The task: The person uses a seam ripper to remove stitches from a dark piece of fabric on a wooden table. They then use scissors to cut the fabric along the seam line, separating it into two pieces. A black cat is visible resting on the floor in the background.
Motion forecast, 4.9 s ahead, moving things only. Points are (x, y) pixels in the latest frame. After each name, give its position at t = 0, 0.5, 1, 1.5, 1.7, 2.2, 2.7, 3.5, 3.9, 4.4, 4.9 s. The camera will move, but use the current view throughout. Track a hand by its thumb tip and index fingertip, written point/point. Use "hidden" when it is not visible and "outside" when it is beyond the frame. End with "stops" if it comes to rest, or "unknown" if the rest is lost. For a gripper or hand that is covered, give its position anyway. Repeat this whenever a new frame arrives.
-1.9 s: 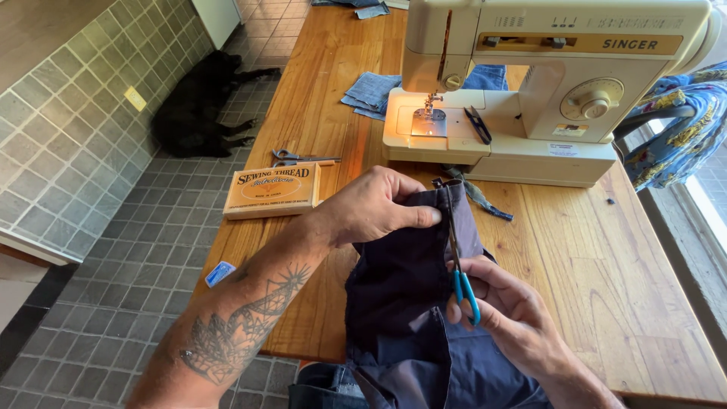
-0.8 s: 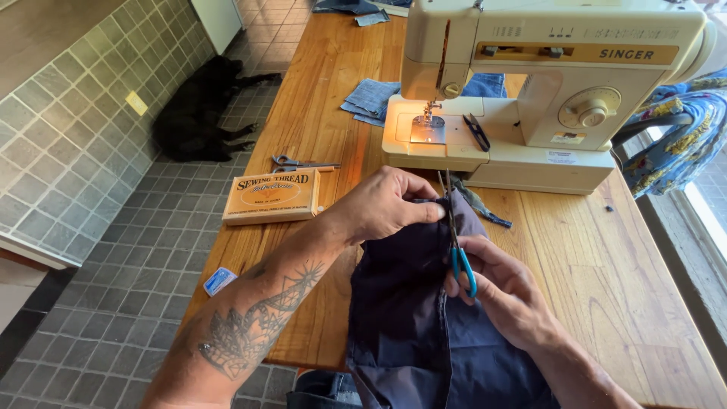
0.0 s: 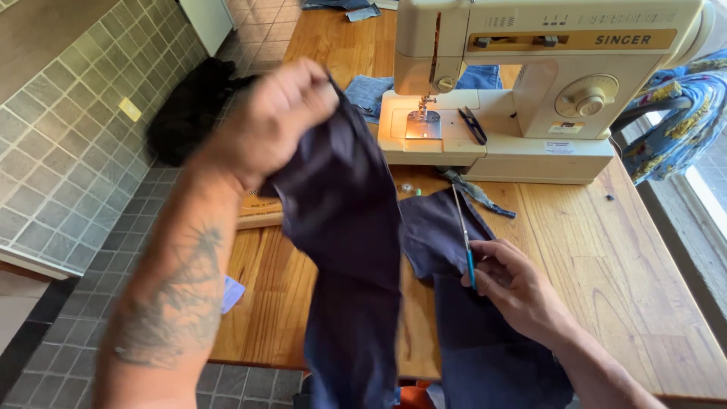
teal-handled scissors: (467, 247) (496, 242) (502, 234) (536, 303) (527, 286) (482, 262) (539, 279) (513, 281) (581, 300) (514, 288) (445, 270)
dark purple fabric piece: (346, 233) (341, 152) (339, 114) (345, 133) stops
long navy fabric strip: (483, 312) (483, 312) (483, 312) (483, 312) (475, 296) (439, 296) (425, 314) (407, 280) (433, 291) (447, 283) (438, 314)
right hand: (474, 273)/(468, 249) (498, 276)/(500, 247) (511, 266)/(509, 236) (528, 315)/(534, 304) (499, 261)/(508, 260) (472, 250)/(462, 226) (529, 283)/(524, 240) (507, 290)/(501, 246) (565, 312)/(555, 257) (517, 287)/(514, 256) (439, 260)/(437, 233)

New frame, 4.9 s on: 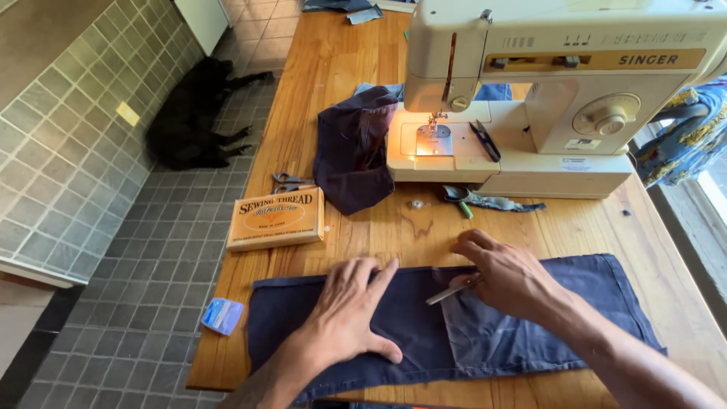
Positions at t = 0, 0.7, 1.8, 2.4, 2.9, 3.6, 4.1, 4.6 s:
teal-handled scissors: (460, 287) (511, 286) (600, 277) (505, 366) (688, 401) (689, 393) (426, 299) (395, 290)
long navy fabric strip: (449, 324) (471, 335) (424, 294) (499, 310) (493, 365) (526, 334) (526, 333) (513, 348)
left hand: (401, 355)/(394, 259) (379, 286)/(364, 279) (288, 253)/(288, 246) outside (446, 397)/(449, 381) (350, 357)/(344, 313) (354, 250)/(356, 249) (350, 255)/(354, 252)
right hand: (454, 277)/(452, 249) (515, 290)/(512, 284) (605, 270)/(590, 267) (460, 387)/(446, 353) outside/(556, 389) (661, 390)/(631, 341) (418, 281)/(419, 271) (394, 263)/(393, 263)

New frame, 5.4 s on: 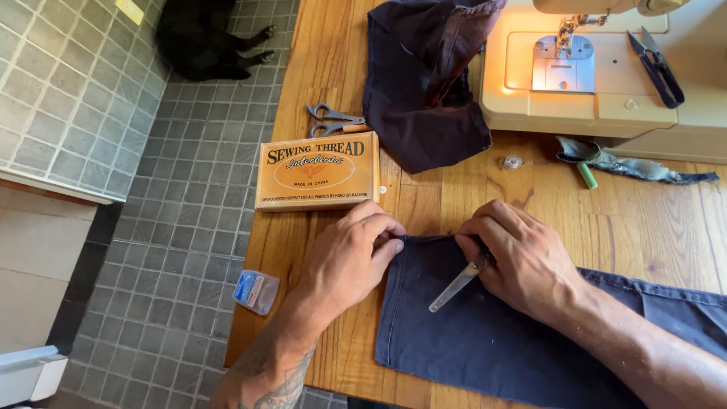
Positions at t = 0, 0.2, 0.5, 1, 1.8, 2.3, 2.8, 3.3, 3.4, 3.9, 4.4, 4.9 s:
teal-handled scissors: (466, 276) (461, 264) (467, 274) (501, 317) outside (671, 311) (596, 391) outside outside outside outside outside
long navy fabric strip: (562, 347) (567, 345) (563, 347) (586, 340) (582, 351) (593, 304) (662, 256) (660, 250) (660, 252) (642, 257) (637, 261) (639, 265)
left hand: (400, 246)/(403, 235) (400, 245)/(403, 234) (417, 245)/(417, 236) (434, 254)/(438, 237) (387, 393)/(366, 403) (413, 394)/(385, 348) (459, 346)/(453, 328) (463, 358)/(460, 340) (464, 359)/(463, 338) (458, 363)/(435, 329) (454, 365)/(422, 337) (451, 370)/(415, 342)
right hand: (458, 242)/(464, 236) (461, 235)/(471, 232) (467, 236)/(474, 236) (480, 260)/(485, 254) outside (648, 329)/(656, 295) (602, 406)/(569, 358) outside outside outside outside outside

